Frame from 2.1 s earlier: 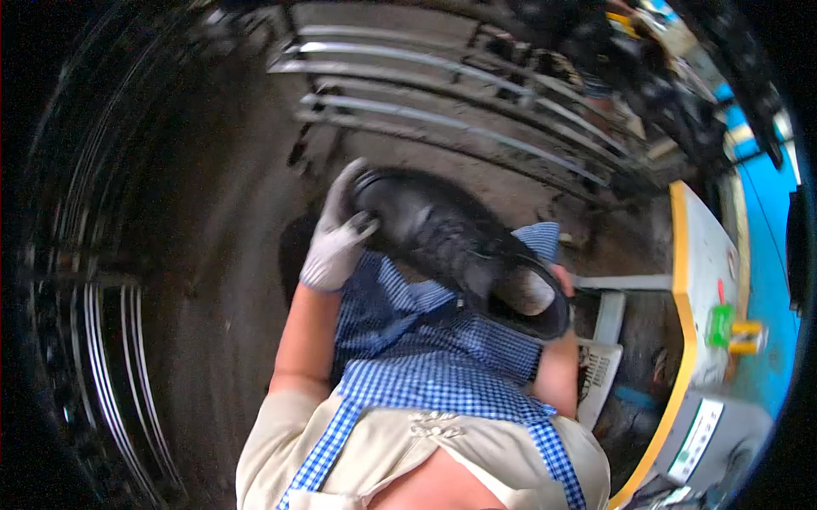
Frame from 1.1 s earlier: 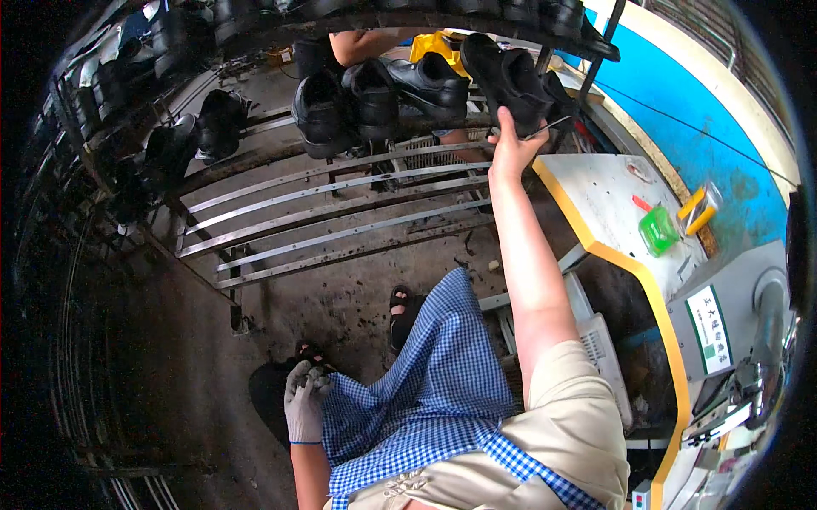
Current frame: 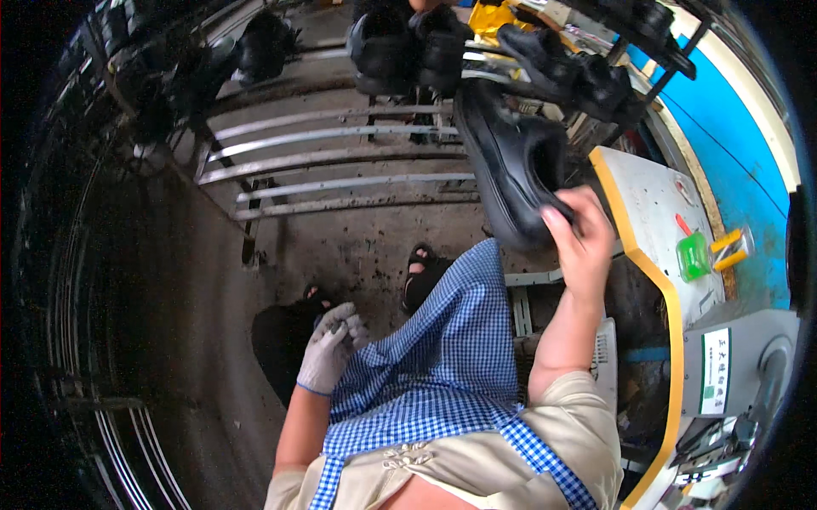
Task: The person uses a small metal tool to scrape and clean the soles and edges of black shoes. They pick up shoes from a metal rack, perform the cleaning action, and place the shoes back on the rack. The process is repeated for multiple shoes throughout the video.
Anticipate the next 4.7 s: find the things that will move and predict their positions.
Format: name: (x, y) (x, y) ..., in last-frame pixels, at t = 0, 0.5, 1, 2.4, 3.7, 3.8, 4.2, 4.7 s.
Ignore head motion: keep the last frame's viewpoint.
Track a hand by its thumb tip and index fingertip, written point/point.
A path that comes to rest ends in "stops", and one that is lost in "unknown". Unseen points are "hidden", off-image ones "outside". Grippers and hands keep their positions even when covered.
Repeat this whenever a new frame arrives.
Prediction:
black leather shoe: (513, 166) (364, 309) (334, 345) (353, 354) (357, 295) (365, 289) (546, 149) (516, 55)
small metal scraper knife with yellow handle: (507, 137) (468, 275) (424, 304) hidden (456, 258) (465, 259) (508, 174) (547, 84)
left hand: (343, 324)/(347, 309) (280, 272)/(306, 262) (346, 325)/(327, 273) (357, 335)/(353, 287) (266, 283)/(275, 272) (273, 281)/(284, 271) (293, 290)/(308, 278) (306, 312)/(320, 304)
right hand: (546, 210)/(556, 200) (441, 317)/(443, 303) (413, 318)/(405, 301) (416, 327)/(419, 316) (434, 317)/(425, 291) (440, 308)/(432, 287) (577, 253)/(561, 232) (512, 80)/(540, 83)

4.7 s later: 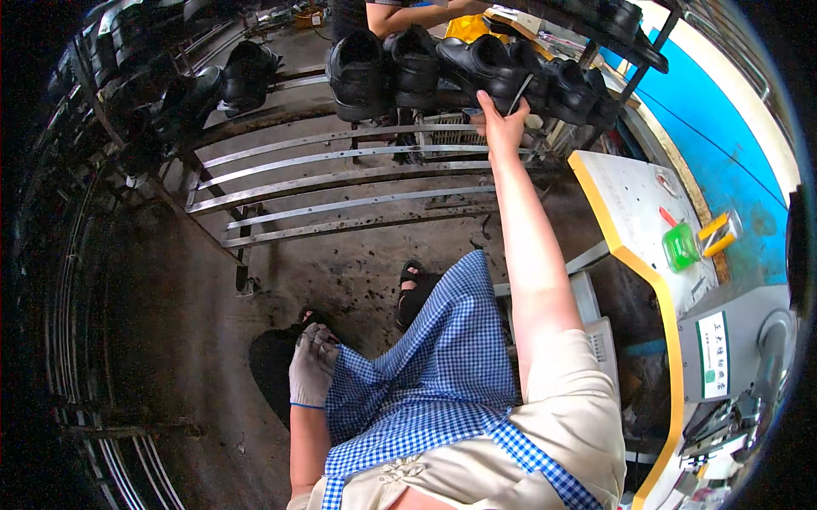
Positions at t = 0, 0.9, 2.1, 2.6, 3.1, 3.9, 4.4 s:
black leather shoe: (414, 66) (420, 142) (349, 357) (353, 366) (347, 367) (315, 347) (339, 333)
small metal scraper knife with yellow handle: (520, 94) (452, 202) (358, 308) (364, 315) (359, 311) (415, 311) (418, 361)
left hand: (302, 334)/(314, 326) (332, 330)/(344, 321) (329, 335)/(314, 298) (339, 346)/(321, 310) (327, 346)/(311, 309) (260, 319)/(263, 299) (269, 308)/(288, 291)
right hand: (484, 94)/(513, 94) (423, 211)/(438, 198) (390, 317)/(365, 307) (397, 322)/(371, 313) (384, 319)/(366, 308) (400, 318)/(389, 296) (397, 382)/(388, 320)

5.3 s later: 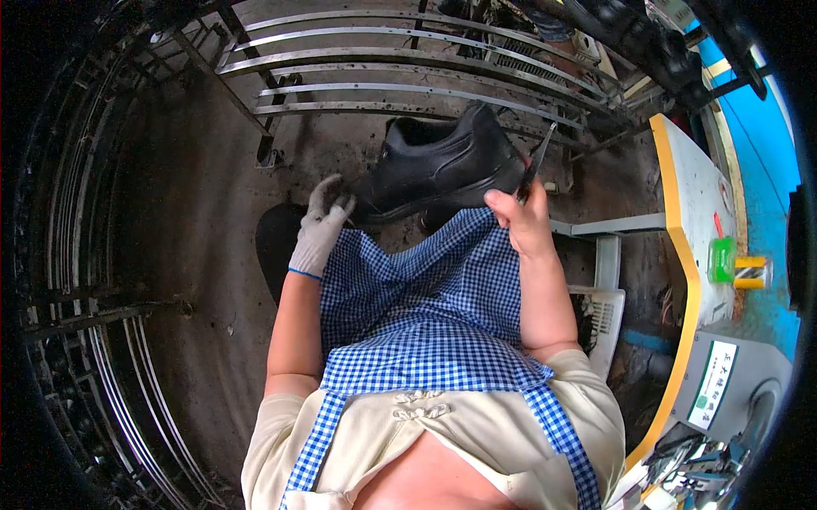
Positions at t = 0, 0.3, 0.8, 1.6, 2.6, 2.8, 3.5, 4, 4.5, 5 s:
black leather shoe: (437, 166) (414, 186) (369, 201) (362, 214) (365, 216) (357, 221) (367, 224) (384, 221) (410, 210) (436, 117)
small metal scraper knife with yellow handle: (535, 163) (473, 196) (467, 221) (427, 211) (425, 205) (398, 212) (405, 233) (463, 181) (504, 202) (520, 141)
left hand: (348, 199)/(337, 176) (383, 216)/(385, 181) (349, 225)/(350, 198) (371, 226)/(381, 202) (374, 251)/(381, 220) (375, 265)/(388, 223) (382, 269)/(394, 237) (383, 267)/(397, 227) (401, 259)/(401, 238) (382, 128)/(419, 118)
right hand: (487, 194)/(495, 159) (441, 216)/(460, 149) (455, 221)/(453, 180) (466, 226)/(433, 206) (432, 216)/(427, 190) (426, 215)/(418, 195) (433, 213)/(434, 204) (459, 191)/(470, 170) (483, 218)/(499, 178) (431, 238)/(438, 187)

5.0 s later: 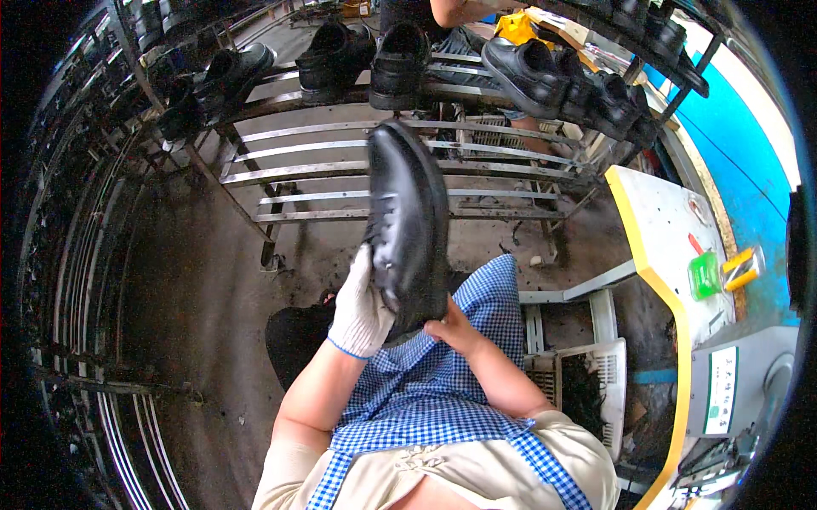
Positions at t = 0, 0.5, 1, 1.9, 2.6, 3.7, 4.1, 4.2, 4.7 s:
black leather shoe: (408, 229) (464, 109) (480, 70) (480, 66) (418, 327) (384, 300) (364, 292) (321, 271) (376, 291)
small metal scraper knife with yellow handle: (484, 235) (488, 184) (490, 139) hidden hidden (430, 256) (408, 313) (404, 324) (446, 243)
left hand: (364, 247)/(393, 234) (389, 324)/(394, 301) (389, 340)/(393, 322) (369, 334)/(376, 316) (417, 315)/(419, 298) (385, 310)/(386, 293) (353, 298)/(350, 284) (323, 287)/(319, 272) (405, 345)/(403, 326)
right hand: (421, 330)/(423, 285) (506, 178)/(462, 186) (509, 121)/(480, 121) (491, 83)/(504, 65) (443, 274)/(438, 262) (404, 281)/(408, 273) (398, 322)/(401, 313) (405, 338)/(407, 331) (422, 342)/(416, 285)

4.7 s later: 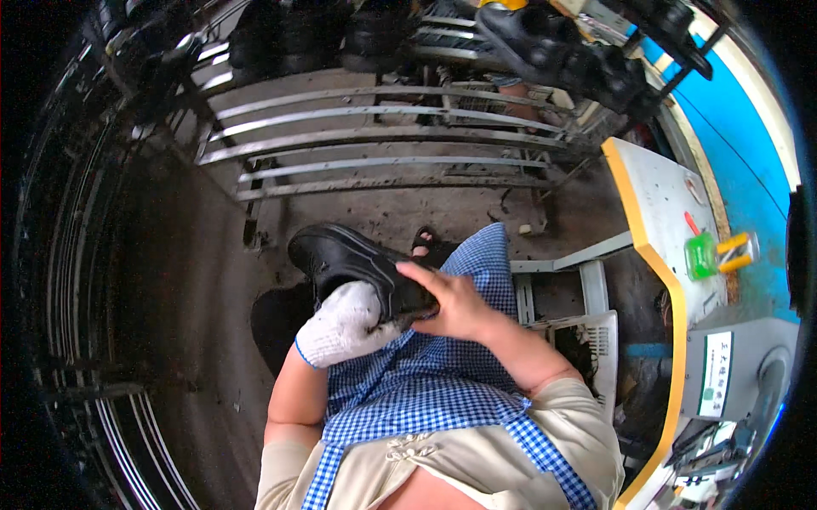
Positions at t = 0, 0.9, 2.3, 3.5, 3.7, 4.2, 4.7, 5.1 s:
black leather shoe: (529, 42) (529, 42) (373, 266) (366, 258) (363, 255) (385, 258) (378, 257) (401, 282)
black leather shoe: (360, 272) (466, 29) hidden hidden hidden hidden hidden hidden
small metal scraper knife with yellow handle: (434, 216) (506, 63) (402, 293) (393, 285) (383, 278) (407, 272) (393, 296) (444, 170)
left hand: (394, 329)/(390, 308) (373, 317)/(381, 301) (382, 298)/(363, 259) (390, 301)/(338, 260) (387, 297)/(338, 260) (401, 309)/(361, 259) (407, 320)/(347, 262) (357, 290)/(377, 270)
right hand: (412, 322)/(403, 263) (488, 66)/(519, 59) (416, 294)/(399, 273) (430, 306)/(404, 291) (418, 302)/(394, 284) (410, 283)/(410, 263) (403, 303)/(400, 294) (446, 198)/(442, 179)

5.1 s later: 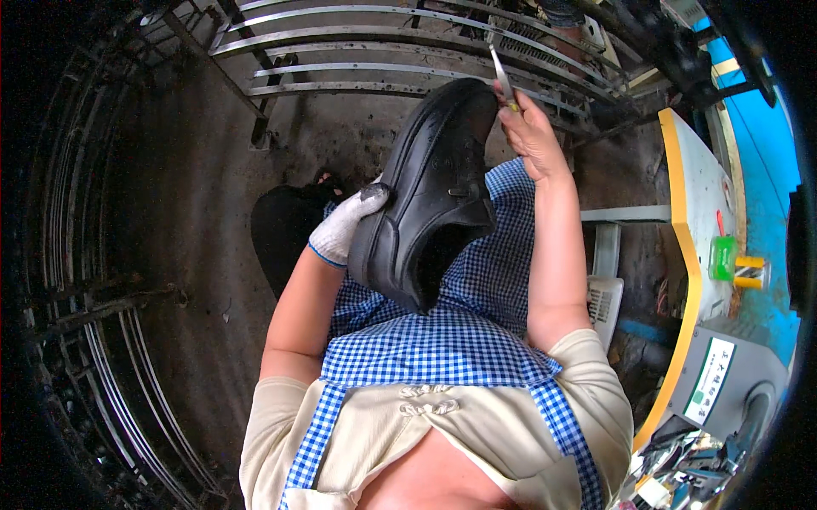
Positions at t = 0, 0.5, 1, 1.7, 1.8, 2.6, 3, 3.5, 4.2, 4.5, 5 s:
black leather shoe: (428, 194) (431, 151) (371, 195) (356, 202) (357, 202) (352, 211) (364, 204) (420, 205) (540, 105) (605, 7) outside
small metal scraper knife with yellow handle: (503, 80) (554, 122) (501, 142) (394, 191) (394, 187) (372, 231) (432, 174) hidden hidden hidden (583, 40)
left hand: (385, 191)/(406, 173) (365, 248)/(367, 210) (352, 254)/(358, 202) (374, 264)/(381, 204) (372, 264)/(383, 206) (391, 240)/(391, 225) (395, 242)/(397, 229) (337, 175)/(367, 168) (453, 200)/(486, 179) (431, 57)/(430, 15) outside
right hand: (503, 108)/(496, 91) (503, 137)/(521, 121) (488, 183)/(486, 147) (452, 203)/(410, 188) (451, 201)/(410, 186) (407, 201)/(399, 185) (421, 163)/(430, 157) (500, 173)/(483, 174) (528, 179)/(503, 153) (629, 43)/(589, 22) (612, 40)/(574, 32)

